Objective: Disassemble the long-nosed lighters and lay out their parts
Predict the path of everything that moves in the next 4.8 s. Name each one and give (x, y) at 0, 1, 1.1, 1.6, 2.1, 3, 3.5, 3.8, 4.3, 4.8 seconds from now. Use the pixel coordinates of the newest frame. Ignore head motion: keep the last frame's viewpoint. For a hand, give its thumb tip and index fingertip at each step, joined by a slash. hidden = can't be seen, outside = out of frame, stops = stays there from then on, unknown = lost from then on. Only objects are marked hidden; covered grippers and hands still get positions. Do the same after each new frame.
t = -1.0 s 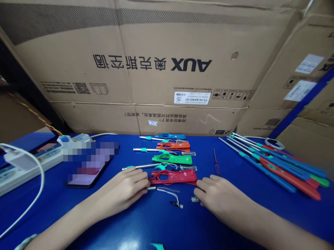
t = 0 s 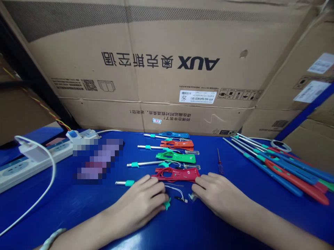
clear lighter fuel tank: (193, 197) (189, 188) (189, 188) (189, 187) (190, 187) (196, 188) stops
small red screwdriver: (220, 162) (220, 162) (220, 162) (220, 162) (220, 162) (222, 151) (204, 148) (202, 146) (201, 142) (210, 142)
black smartphone: (100, 161) (100, 161) (100, 161) (100, 161) (100, 161) (99, 151) (99, 147) stops
left hand: (166, 203)/(170, 202) (159, 196)/(170, 201) (156, 186)/(166, 188) (137, 148)/(139, 142) (135, 146)/(136, 137) unknown
right hand: (199, 189)/(199, 195) (193, 184)/(196, 192) (194, 185)/(196, 192) (195, 185)/(196, 191) (194, 186)/(198, 189) (204, 161)/(205, 167) (210, 159)/(205, 155) (206, 153)/(202, 149) (205, 147)/(201, 143) (214, 144)/(213, 143)

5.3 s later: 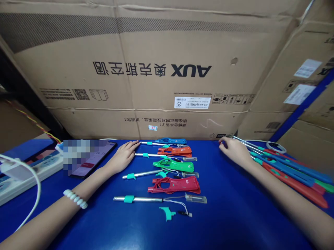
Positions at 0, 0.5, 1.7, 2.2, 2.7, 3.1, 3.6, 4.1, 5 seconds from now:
small red screwdriver: (220, 141) (246, 131) hidden hidden (252, 132) (246, 131) (226, 138) (224, 145) (219, 158)
left hand: (134, 151)/(140, 143) (134, 151)/(140, 143) (134, 151)/(140, 143) (134, 151)/(140, 144) (134, 151)/(140, 143) (134, 151)/(140, 144) (141, 149)/(144, 148) (156, 169)/(158, 172) (163, 180)/(167, 181)
right hand: (222, 144)/(219, 143) (245, 131)/(243, 130) unknown

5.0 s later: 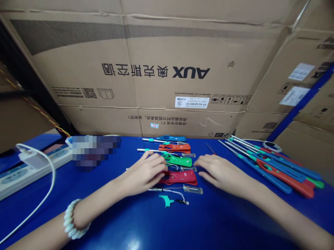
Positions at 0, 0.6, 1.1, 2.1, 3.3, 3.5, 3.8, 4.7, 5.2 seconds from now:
metal lighter nozzle tube with teal collar and wires: (153, 190) (153, 190) (153, 190) (142, 194) (135, 187) stops
clear lighter fuel tank: (194, 190) (194, 190) (194, 190) (194, 190) (205, 204) (207, 200) (206, 187) (188, 180) (181, 188)
red lighter casing half with label: (177, 177) (178, 174) (181, 169) (175, 182) (181, 179) stops
red lighter casing half, hollow side up: hidden (180, 181) (183, 182) (180, 194) stops
tiny clear plastic valve piece: hidden hidden hidden hidden hidden hidden (196, 169) (174, 182) (175, 186)
left hand: (163, 171)/(166, 172) (174, 198)/(179, 196) (181, 226)/(188, 191) (179, 244)/(188, 201) (190, 177)/(185, 178) (190, 177)/(186, 178) (191, 173)/(189, 174) (175, 181)/(175, 181) (176, 184)/(174, 184)
right hand: (200, 172)/(195, 168) (186, 178)/(183, 170) (190, 173)/(187, 166) (193, 197)/(195, 193) (213, 213)/(213, 205) (215, 209)/(215, 200) (213, 192)/(217, 188) (187, 181)/(183, 182) (185, 187)/(179, 184)

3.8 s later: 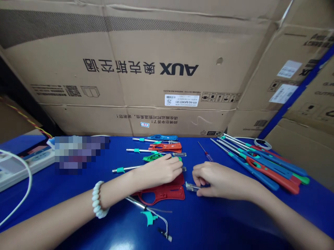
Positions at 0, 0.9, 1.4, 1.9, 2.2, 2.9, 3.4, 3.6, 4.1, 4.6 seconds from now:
clear lighter fuel tank: (193, 187) (171, 181) (165, 189) (164, 189) (164, 192) (163, 197) (164, 194) (168, 182) (174, 174) (174, 171)
tiny clear plastic valve piece: (184, 169) (157, 184) (158, 188) (159, 189) (161, 191) (161, 197) (165, 204) (165, 204) hidden hidden
left hand: (178, 173)/(176, 175) (158, 183)/(158, 183) (158, 186)/(157, 186) (159, 187)/(158, 189) (159, 188)/(161, 191) (159, 193)/(160, 206) (159, 192)/(156, 204) (161, 195)/(163, 202) (172, 203)/(173, 206) (172, 201)/(170, 204)
right hand: (198, 192)/(202, 188) (171, 182)/(168, 184) (170, 188)/(165, 185) (170, 189)/(165, 186) (170, 189)/(164, 185) (169, 192)/(164, 188) (170, 190)/(164, 187) (172, 182)/(168, 181) (176, 175)/(172, 176) (177, 173)/(173, 173)

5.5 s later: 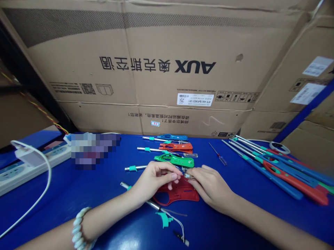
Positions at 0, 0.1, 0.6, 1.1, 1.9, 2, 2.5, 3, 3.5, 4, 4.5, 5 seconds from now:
metal lighter nozzle tube with teal collar and wires: (152, 204) (152, 204) (152, 204) (152, 204) (152, 204) (152, 204) (152, 204) (152, 204) (152, 204) (131, 196) (125, 194) (126, 194)
clear lighter fuel tank: (188, 176) (188, 178) (185, 183) (183, 183) (187, 188) (187, 188) (187, 186) (191, 174) (198, 167) (189, 180) (185, 193) (185, 190)
tiny clear plastic valve piece: (182, 174) (182, 176) (179, 181) (177, 181) (178, 185) (178, 185) (179, 184) hidden hidden hidden hidden hidden
left hand: (182, 177)/(182, 177) (181, 177)/(182, 175) (183, 181)/(179, 181) (180, 178)/(179, 182) (179, 181)/(179, 184) (179, 182)/(178, 185) (177, 180)/(176, 185) (183, 192)/(181, 190) (185, 212)/(182, 211) (175, 191)/(176, 196) (175, 193)/(174, 199) (172, 188)/(173, 198)
right hand: (191, 178)/(187, 179) (190, 179)/(186, 181) (188, 183)/(184, 185) (187, 184)/(184, 188) (185, 189)/(186, 197) (185, 190)/(184, 196) (185, 187)/(183, 194) (190, 177)/(192, 184) (194, 170)/(197, 177) (188, 180)/(187, 187) (182, 194)/(183, 200) (183, 191)/(182, 197)

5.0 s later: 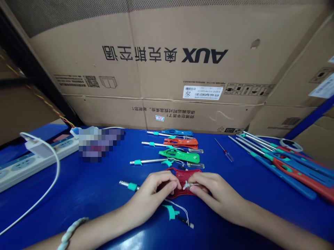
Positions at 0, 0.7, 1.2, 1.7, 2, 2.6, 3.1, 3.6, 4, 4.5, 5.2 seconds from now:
metal lighter nozzle tube with teal collar and wires: (134, 187) (137, 189) (137, 189) (137, 189) (137, 189) (137, 189) (136, 189) (136, 190) (157, 197) (150, 198) (148, 198)
clear lighter fuel tank: (192, 185) (189, 191) (189, 192) (189, 194) (188, 197) (187, 197) (188, 194) (187, 195) (191, 192) (192, 194) (193, 191)
left hand: (179, 182)/(180, 193) (180, 191)/(179, 207) (180, 191)/(178, 207) (180, 194)/(175, 208) (180, 195)/(177, 208) (180, 195)/(178, 209) (180, 191)/(177, 203) (178, 194)/(176, 205) (173, 191)/(171, 190) (145, 198)/(147, 200) (144, 198)/(144, 201)
right hand: (190, 186)/(189, 192) (188, 192)/(186, 199) (188, 194)/(187, 200) (188, 197)/(186, 202) (187, 198)/(189, 204) (187, 198)/(187, 204) (187, 196)/(187, 201) (186, 197)/(186, 203) (189, 199)/(187, 195) (193, 194)/(193, 199) (194, 195)/(194, 195)

